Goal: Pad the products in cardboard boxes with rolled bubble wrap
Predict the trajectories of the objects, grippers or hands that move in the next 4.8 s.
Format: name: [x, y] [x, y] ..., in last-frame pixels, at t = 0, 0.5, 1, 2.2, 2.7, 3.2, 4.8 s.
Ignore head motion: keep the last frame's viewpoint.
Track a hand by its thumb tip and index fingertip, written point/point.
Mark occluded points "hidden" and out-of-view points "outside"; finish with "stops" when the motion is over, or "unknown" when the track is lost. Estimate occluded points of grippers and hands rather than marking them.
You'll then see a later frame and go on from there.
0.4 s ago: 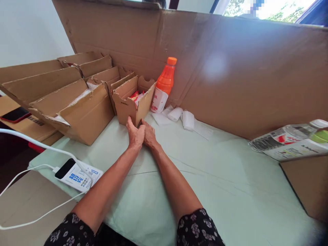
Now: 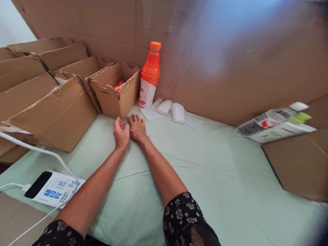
cardboard box with white carton: [300, 164] [300, 164] outside [173, 157] [184, 167] [163, 153] [159, 152]
bubble wrap sheet: [178, 113] [178, 113] [178, 113] [178, 113] [180, 112] hidden [223, 164]
left hand: [126, 125]/[119, 117] [131, 132]/[130, 125] [137, 140]/[138, 136] [141, 171]/[136, 159] [138, 177]/[137, 178] [141, 173]/[135, 163] [130, 169]/[124, 164]
right hand: [126, 125]/[127, 118] [276, 155]/[285, 147] outside [207, 175]/[194, 165] [184, 116]/[184, 117] [247, 184]/[230, 194] [205, 184]/[201, 181]

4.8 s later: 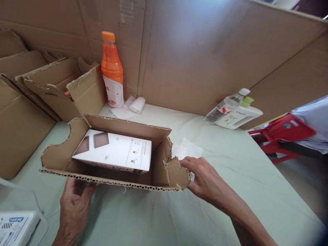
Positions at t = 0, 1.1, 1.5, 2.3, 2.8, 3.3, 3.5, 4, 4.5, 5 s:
cardboard box with white carton: [118, 154] [137, 117] stops
bubble wrap sheet: [187, 150] [187, 150] [174, 162] [127, 188] [121, 177] [121, 177] [132, 182] [128, 208] [171, 209] [167, 203]
bubble wrap sheet: hidden hidden [200, 187] [180, 179] [148, 190] [156, 207] [163, 201] [168, 154] stops
left hand: [96, 179]/[89, 174] [118, 139]/[106, 128] [127, 178]/[124, 164] [117, 190]/[117, 171] [150, 205]/[156, 193] [143, 211]/[153, 201] [120, 189]/[118, 177] [123, 213]/[126, 188] [158, 238]/[156, 193] [152, 228]/[158, 224]
right hand: [175, 176]/[172, 173] [162, 140]/[164, 131] [155, 178]/[152, 179] [184, 200]/[185, 198] [156, 238]/[156, 242] [163, 184]/[159, 179] [173, 182]/[169, 179] [163, 203]/[156, 197] [183, 186]/[183, 178] [176, 177]/[181, 161]

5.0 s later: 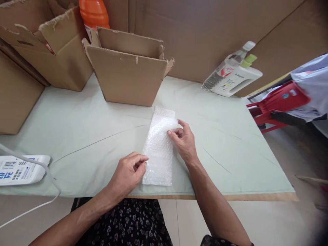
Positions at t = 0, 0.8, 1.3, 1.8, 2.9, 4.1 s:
bubble wrap sheet: [160, 150] [158, 147] [158, 141] [156, 136] [158, 138] [148, 156]
left hand: [146, 163]/[151, 162] [145, 157]/[147, 160] [128, 158]/[141, 148] [149, 153]/[154, 151] [148, 147]/[153, 136] [142, 155]/[138, 134]
right hand: [168, 131]/[175, 120] [168, 181]/[163, 165] [165, 164]/[156, 162] [164, 153]/[163, 152] [161, 159]/[158, 151] [154, 163]/[147, 151]

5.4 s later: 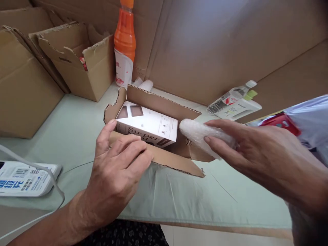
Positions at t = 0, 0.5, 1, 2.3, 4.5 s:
cardboard box with white carton: [154, 133] [150, 131] [150, 131] [187, 140] [46, 98]
bubble wrap sheet: [204, 137] [193, 135] [185, 134] [209, 139] [57, 66]
left hand: [139, 153]/[152, 156] [136, 150]/[151, 155] [136, 151]/[150, 154] [142, 160]/[138, 137] [105, 109]/[110, 104]

